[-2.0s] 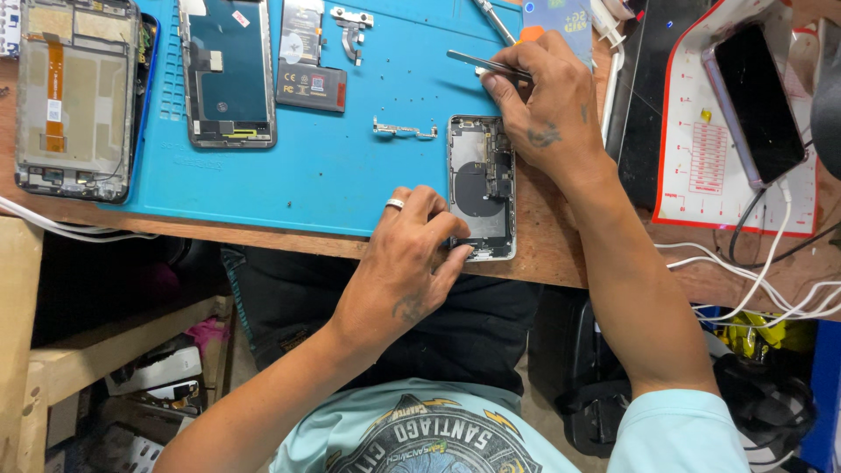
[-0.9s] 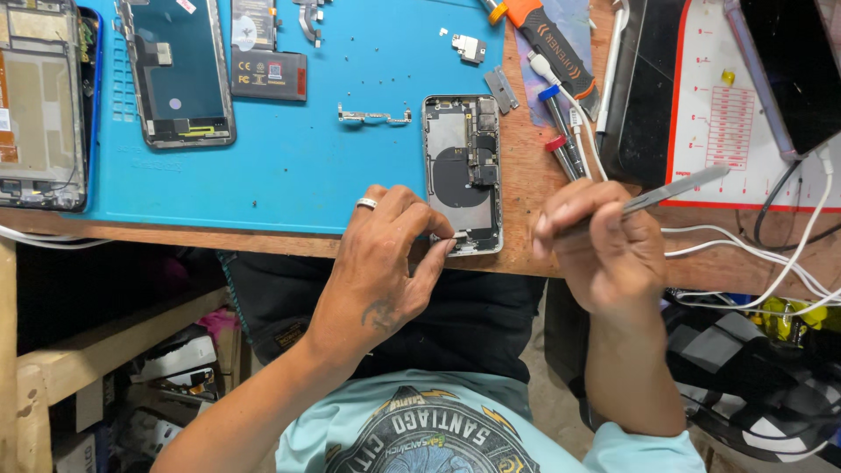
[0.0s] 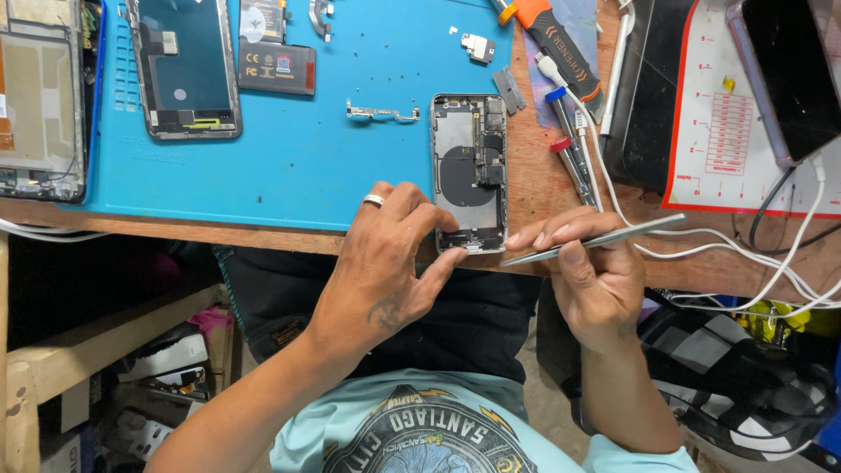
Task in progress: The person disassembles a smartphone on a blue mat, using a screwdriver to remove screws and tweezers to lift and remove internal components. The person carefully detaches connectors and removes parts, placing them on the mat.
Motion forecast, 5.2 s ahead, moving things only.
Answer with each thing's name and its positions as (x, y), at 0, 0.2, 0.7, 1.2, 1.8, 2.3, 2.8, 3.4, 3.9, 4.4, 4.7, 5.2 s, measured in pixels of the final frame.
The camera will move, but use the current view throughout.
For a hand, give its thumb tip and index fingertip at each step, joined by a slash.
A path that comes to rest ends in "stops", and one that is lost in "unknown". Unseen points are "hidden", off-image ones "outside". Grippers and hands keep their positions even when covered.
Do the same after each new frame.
metal tweezers: (594, 242) (574, 232) (566, 221) (566, 221) (561, 210) (558, 211) (607, 214) (606, 216) (612, 211) stops
small black rectangular phone module: (459, 239) (458, 242) (455, 240) (455, 241) (456, 242) (456, 241) (460, 239) (472, 243) (466, 60) (454, 57) stops
left hand: (459, 257)/(447, 229) (460, 265)/(448, 228) (457, 265)/(445, 228) (457, 264)/(445, 229) (460, 265)/(448, 230) (460, 266)/(448, 230) (457, 253)/(452, 232) (468, 245)/(463, 233) (462, 51)/(458, 46) (448, 57)/(444, 41) (450, 59)/(443, 46) outside
right hand: (561, 246)/(554, 241) (559, 245)/(541, 237) (552, 234)/(533, 228) (553, 234)/(533, 228) (549, 221)/(530, 220) (548, 222)/(527, 222) (600, 218)/(579, 215) (602, 219)/(579, 216) (608, 214)/(585, 211) stops

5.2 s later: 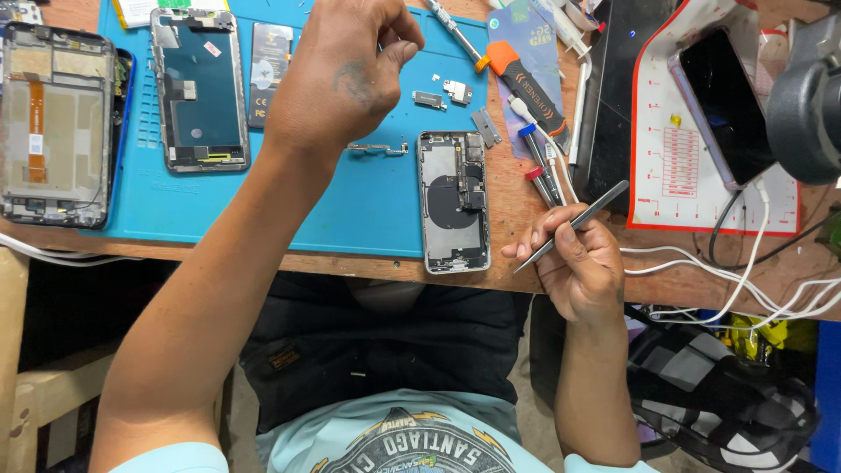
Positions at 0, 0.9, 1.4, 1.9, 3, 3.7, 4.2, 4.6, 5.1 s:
open white smartphone chassis: (453, 201) (453, 201) (453, 201) (453, 201) (457, 207) (455, 210) (455, 210) (456, 221) (454, 220)
left hand: (413, 45)/(408, 49) (425, 96)/(419, 79) (454, 258)/(448, 231) (459, 280)/(453, 250) (473, 227)/(467, 213) (439, 251)/(445, 219) (434, 259)/(443, 239) (431, 272)/(441, 260) (436, 247)/(437, 215)
right hand: (568, 230)/(548, 226) (565, 228)/(547, 223) (567, 231)/(548, 226) (566, 237)/(547, 227) (568, 239)/(548, 231) (564, 239)/(546, 232) (559, 243)/(543, 233) stops

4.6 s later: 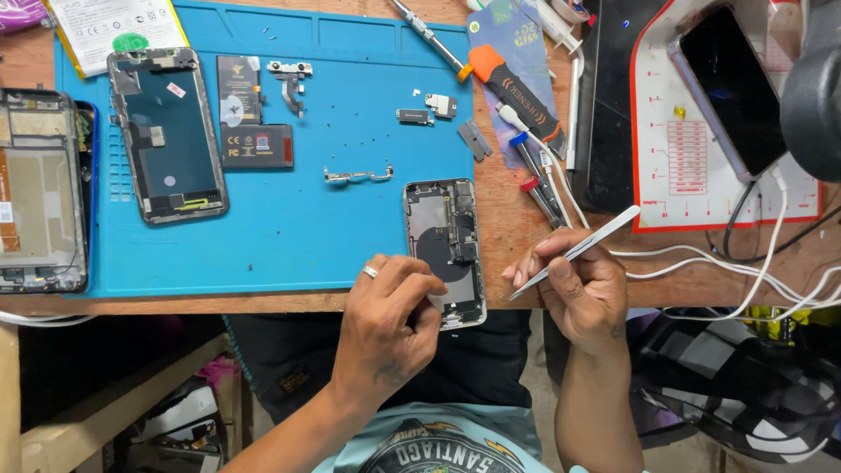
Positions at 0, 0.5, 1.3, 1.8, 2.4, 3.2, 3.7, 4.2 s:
metal tweezers: (576, 251) (574, 252) (558, 238) (543, 198) (522, 206) stops
left hand: (424, 301)/(433, 291) (427, 276)/(425, 244) (424, 266)/(416, 233) (421, 215)/(416, 205) (415, 221)/(410, 213) stops
right hand: (562, 266)/(543, 250) (560, 267)/(541, 249) (529, 256)/(540, 202) (500, 228)/(546, 171) (500, 226)/(520, 192) (497, 228)/(513, 201) stops

